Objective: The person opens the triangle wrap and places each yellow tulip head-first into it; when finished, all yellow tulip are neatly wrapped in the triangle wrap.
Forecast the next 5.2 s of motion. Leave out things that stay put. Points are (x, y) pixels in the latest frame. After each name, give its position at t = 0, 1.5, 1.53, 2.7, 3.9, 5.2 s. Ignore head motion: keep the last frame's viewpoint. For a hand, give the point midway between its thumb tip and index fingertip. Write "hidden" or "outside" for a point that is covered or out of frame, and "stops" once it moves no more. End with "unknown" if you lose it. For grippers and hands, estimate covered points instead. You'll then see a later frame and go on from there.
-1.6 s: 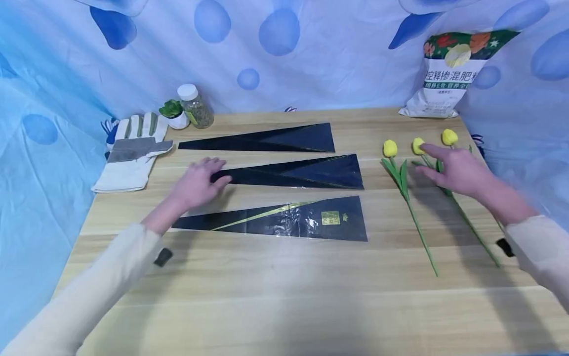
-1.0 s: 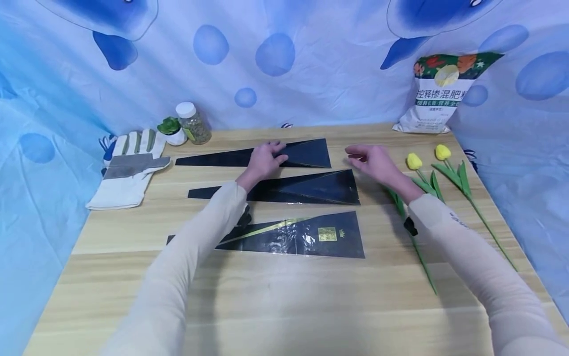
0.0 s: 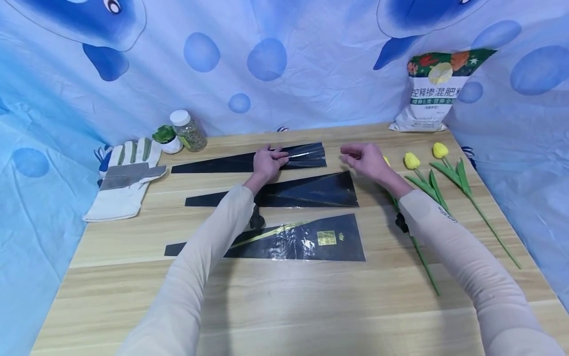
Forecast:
yellow tulip with green stem: (398, 212) (398, 212) (398, 212) (398, 212) (404, 211) (399, 178)
left hand: (283, 155) (278, 149) (278, 149) (275, 147) stops
right hand: (339, 154) (318, 145) (318, 145) (336, 146) (405, 225) (397, 191)

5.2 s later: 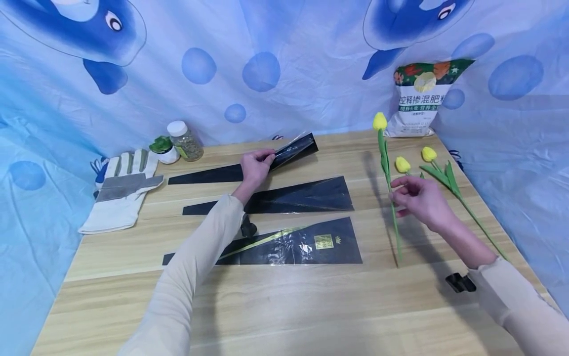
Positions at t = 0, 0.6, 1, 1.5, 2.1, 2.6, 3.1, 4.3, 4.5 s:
yellow tulip with green stem: (388, 176) (378, 158) (379, 148) (366, 127) (362, 109) (379, 96) (376, 101) (341, 138) (337, 140)
right hand: (389, 192) (376, 170) (372, 162) (358, 142) (352, 122) (365, 108) (355, 115) (326, 144) (323, 146)

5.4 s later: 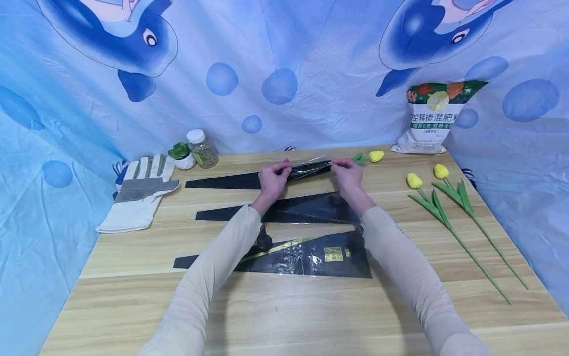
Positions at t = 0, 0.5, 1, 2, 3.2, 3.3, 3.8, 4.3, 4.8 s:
yellow tulip with green stem: (347, 162) (339, 168) (340, 168) (338, 169) (338, 168) (339, 168) (337, 166) (326, 170) (315, 173)
right hand: (328, 163) (341, 164) (365, 158) (362, 161) (363, 161) (364, 160) (357, 159) (348, 164) (336, 170)

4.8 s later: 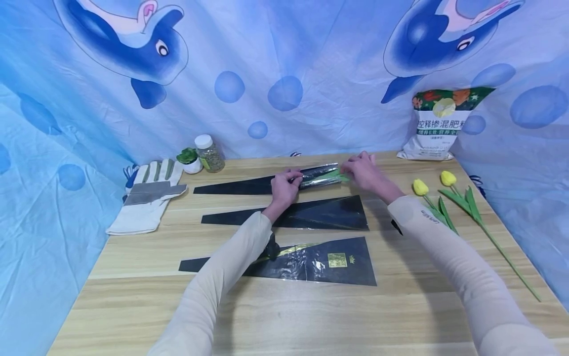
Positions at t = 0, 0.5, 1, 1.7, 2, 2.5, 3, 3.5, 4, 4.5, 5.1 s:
yellow tulip with green stem: (320, 178) (312, 180) (310, 181) (311, 180) (308, 181) (304, 181) (301, 181) (299, 181) (298, 180) (288, 176) (288, 176)
right hand: (340, 175) (335, 178) (340, 174) (349, 174) (346, 175) (339, 175) (334, 174) (330, 173) (329, 172) (347, 175) (363, 192)

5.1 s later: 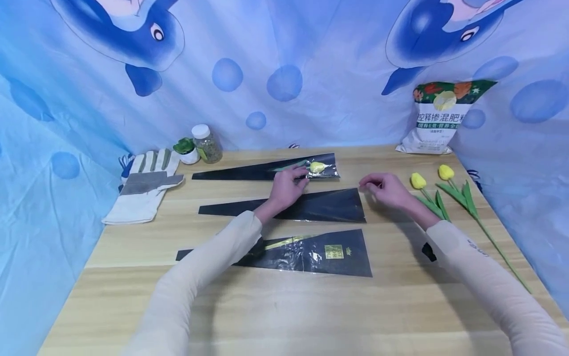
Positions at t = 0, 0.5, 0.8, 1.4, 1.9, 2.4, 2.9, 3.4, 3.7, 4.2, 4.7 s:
left hand: (304, 175) (308, 194) (312, 197) (312, 203) (312, 202) (311, 200) (308, 197) stops
right hand: (361, 185) (362, 189) (363, 193) (362, 194) (364, 194) (363, 195) (381, 192) (432, 206) (455, 220) (456, 230) (455, 232)

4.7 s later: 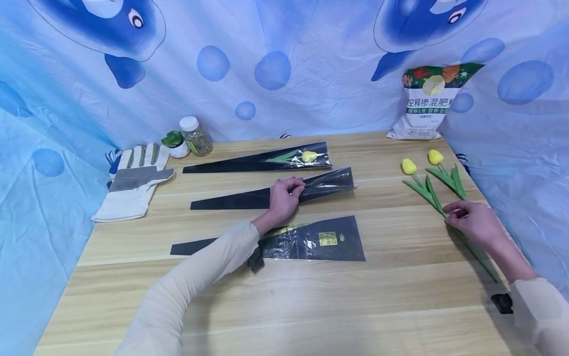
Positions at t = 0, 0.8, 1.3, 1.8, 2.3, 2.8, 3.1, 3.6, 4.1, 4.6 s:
yellow tulip with green stem: (439, 208) (436, 207) (434, 206) (430, 196) (425, 184) (426, 171) (420, 162) (421, 143) (435, 135) (413, 145)

